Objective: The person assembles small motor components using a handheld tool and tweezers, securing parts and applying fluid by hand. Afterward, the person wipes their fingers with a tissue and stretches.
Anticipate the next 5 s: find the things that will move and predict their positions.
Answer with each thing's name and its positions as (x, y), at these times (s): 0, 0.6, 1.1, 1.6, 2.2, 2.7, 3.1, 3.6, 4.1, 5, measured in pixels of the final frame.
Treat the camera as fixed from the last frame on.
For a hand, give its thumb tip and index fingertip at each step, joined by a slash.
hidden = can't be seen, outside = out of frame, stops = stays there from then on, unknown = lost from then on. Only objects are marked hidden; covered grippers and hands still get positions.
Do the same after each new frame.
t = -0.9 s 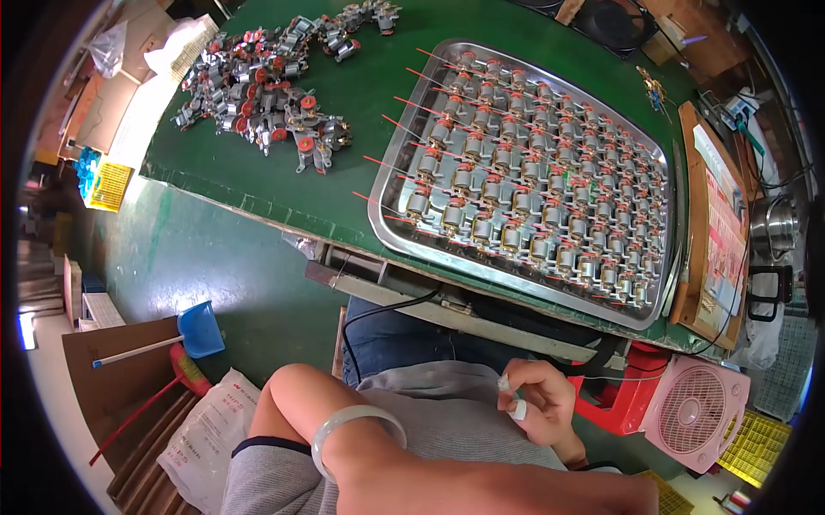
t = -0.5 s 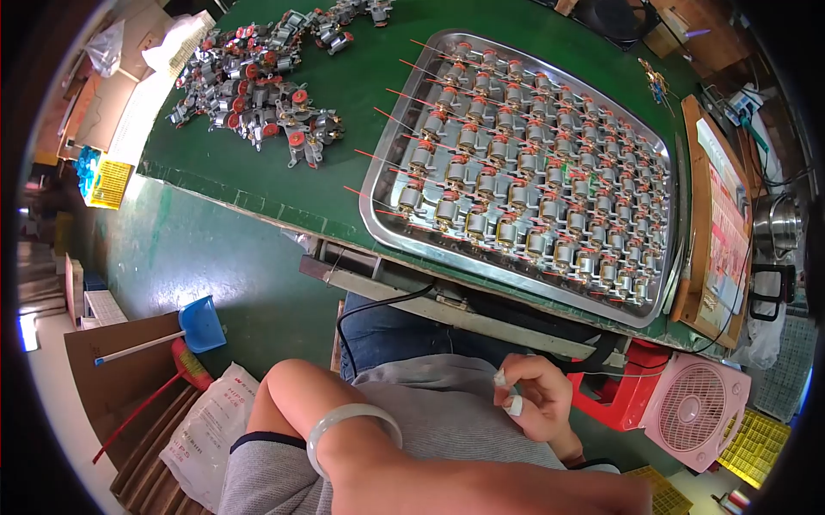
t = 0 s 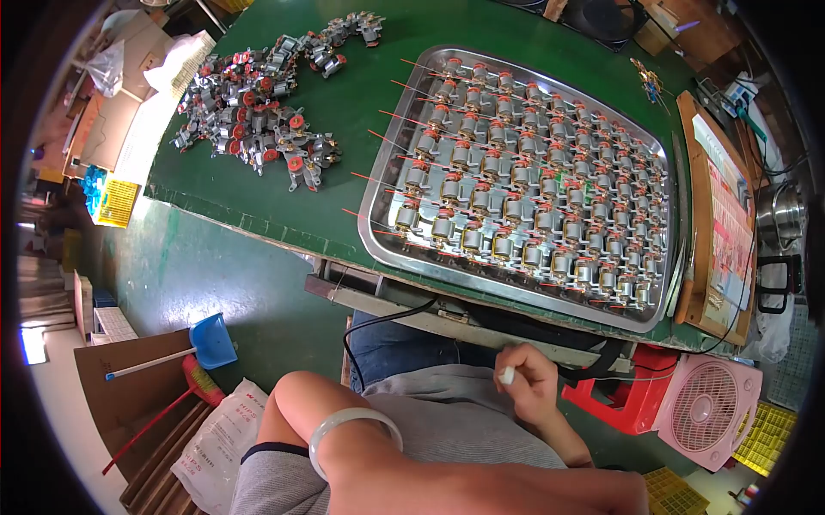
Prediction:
right hand: (495, 377)/(498, 372) (494, 368)/(489, 350) (492, 367)/(487, 354) (488, 367)/(484, 354) (494, 350)/(489, 360) (481, 362)/(469, 355) (464, 371)/(446, 361) (480, 367)/(458, 363) (602, 359)/(595, 345) outside

